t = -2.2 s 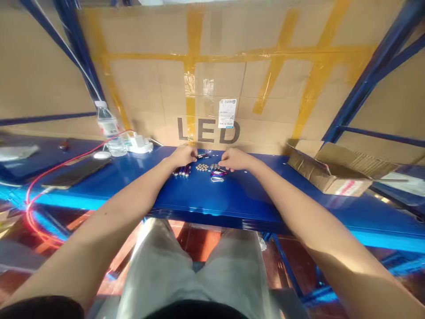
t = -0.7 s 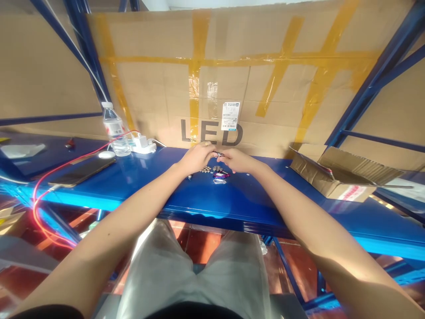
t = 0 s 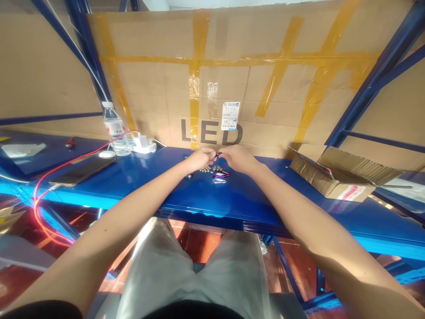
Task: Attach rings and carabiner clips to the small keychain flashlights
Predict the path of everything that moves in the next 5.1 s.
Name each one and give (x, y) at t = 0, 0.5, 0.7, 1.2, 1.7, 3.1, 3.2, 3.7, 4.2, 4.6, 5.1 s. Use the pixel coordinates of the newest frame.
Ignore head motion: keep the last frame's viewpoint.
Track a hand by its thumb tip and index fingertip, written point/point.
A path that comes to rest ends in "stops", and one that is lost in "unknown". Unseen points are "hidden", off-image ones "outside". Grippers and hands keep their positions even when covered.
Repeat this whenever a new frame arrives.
black keychain flashlight: (214, 158) (211, 156) (210, 157) (208, 160) (210, 158) (199, 157) (197, 158) (199, 162) (200, 162) (201, 162) (204, 161)
left hand: (218, 153)/(214, 161) (215, 151)/(213, 157) (219, 150)/(216, 157) (221, 151)/(215, 158) (216, 151)/(212, 159) (197, 157)/(202, 160) (194, 160)/(200, 162) (195, 163)/(200, 166) (195, 163)/(200, 167) (196, 163)/(202, 166) (200, 161)/(207, 165)
right hand: (222, 155)/(220, 160) (224, 151)/(215, 152) (223, 151)/(217, 155) (223, 151)/(219, 158) (223, 153)/(215, 157) stops

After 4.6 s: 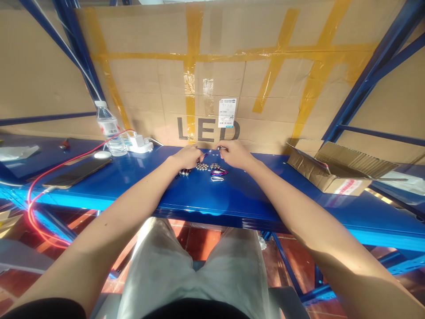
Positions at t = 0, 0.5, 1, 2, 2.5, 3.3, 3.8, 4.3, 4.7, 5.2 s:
black keychain flashlight: (199, 160) (202, 159) (203, 160) (201, 157) (201, 153) (201, 152) (196, 145) (207, 152) (206, 146) (204, 145)
left hand: (193, 161)/(200, 165) (198, 160)/(204, 163) (198, 159)/(206, 164) (198, 161)/(205, 160) (203, 155)/(202, 151) (204, 155)/(202, 150) (194, 149)/(198, 143) (215, 155)/(213, 154) (212, 148)/(212, 146) (211, 148)/(210, 146)
right hand: (223, 151)/(213, 152) (224, 150)/(214, 153) (223, 150)/(214, 152) (223, 151)/(214, 153) (223, 151)/(214, 153) (223, 151)/(214, 153) (222, 153)/(214, 155) (218, 155)/(221, 162) (212, 151)/(216, 153) (213, 144)/(217, 143)

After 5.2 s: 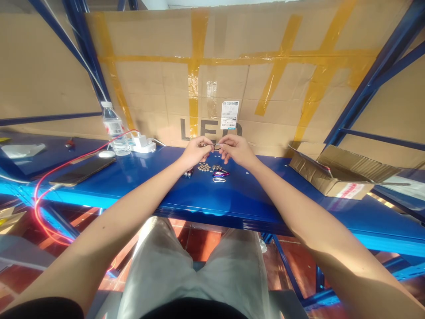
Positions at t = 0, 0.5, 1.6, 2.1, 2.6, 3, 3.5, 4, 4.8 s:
dark carabiner clip with ring: (218, 144) (219, 149) stops
left hand: (214, 149)/(213, 147) (217, 150)/(215, 152) (219, 150)/(217, 152) (218, 151)/(219, 153) (221, 150)/(216, 157) (225, 150)/(217, 156) (223, 148)/(216, 154) (216, 145)/(211, 153) (220, 147)/(216, 152)
right hand: (215, 145)/(220, 145) (220, 148)/(219, 151) (222, 150)/(221, 153) (222, 153)/(222, 154) (222, 155)/(221, 155) (222, 156)/(222, 156) (219, 156)/(222, 155) (216, 157)/(218, 155) (220, 154)/(219, 155)

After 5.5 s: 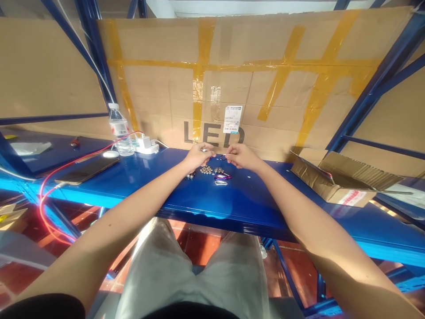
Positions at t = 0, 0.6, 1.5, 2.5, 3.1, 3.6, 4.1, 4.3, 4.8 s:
black keychain flashlight: (204, 149) (210, 152) (194, 151) (174, 164) (173, 168) (175, 171) stops
dark carabiner clip with ring: (227, 156) (232, 156) (223, 168) (221, 171) hidden hidden hidden hidden hidden
left hand: (214, 154)/(214, 149) (219, 159)/(217, 159) (201, 151)/(203, 147) (181, 161)/(179, 159) (174, 170)/(176, 169) (177, 169)/(178, 168) (180, 170)/(182, 169) (184, 171)/(182, 170) (185, 171)/(182, 169)
right hand: (225, 157)/(227, 157) (229, 162)/(229, 160) (225, 169)/(223, 166) (222, 174)/(230, 174) stops

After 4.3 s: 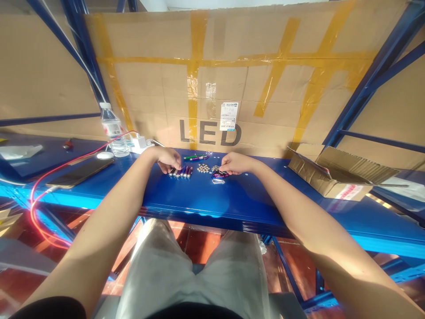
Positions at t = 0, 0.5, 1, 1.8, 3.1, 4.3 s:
purple keychain flashlight: (195, 156) (195, 156) (195, 156) (196, 157) (209, 151) (208, 153)
purple carabiner clip with ring: (206, 154) (206, 154) (206, 154) (206, 154) (217, 154) (218, 154)
left hand: (181, 171)/(179, 169) (181, 171)/(178, 168) (181, 160)/(175, 161) (194, 160)/(195, 160) (209, 150)/(209, 153) (208, 150)/(212, 154)
right hand: (219, 171)/(228, 172) (219, 171)/(227, 172) (220, 170)/(229, 171) (221, 167)/(228, 169) (216, 158)/(215, 163) (217, 155)/(225, 162)

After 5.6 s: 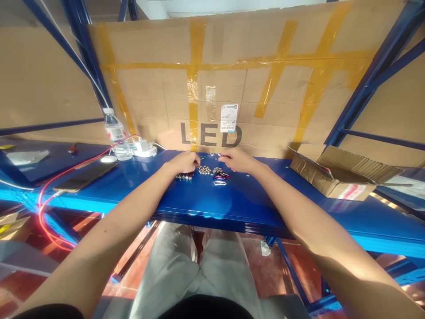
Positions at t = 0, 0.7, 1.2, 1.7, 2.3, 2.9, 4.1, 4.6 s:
purple keychain flashlight: (197, 163) (196, 161) (194, 151) (177, 160) (173, 172) (175, 175) hidden hidden
left hand: (193, 166)/(199, 169) (196, 162)/(201, 165) (198, 154)/(202, 152) (186, 159)/(182, 157) (182, 169)/(177, 167) (207, 155)/(205, 153) (215, 156)/(213, 155) (215, 157)/(214, 156)
right hand: (218, 159)/(229, 163) (219, 159)/(230, 163) (223, 162)/(224, 162) (225, 161)/(226, 164) (223, 162)/(224, 163) (217, 157)/(220, 158) (217, 157)/(220, 165) (213, 162)/(218, 166)

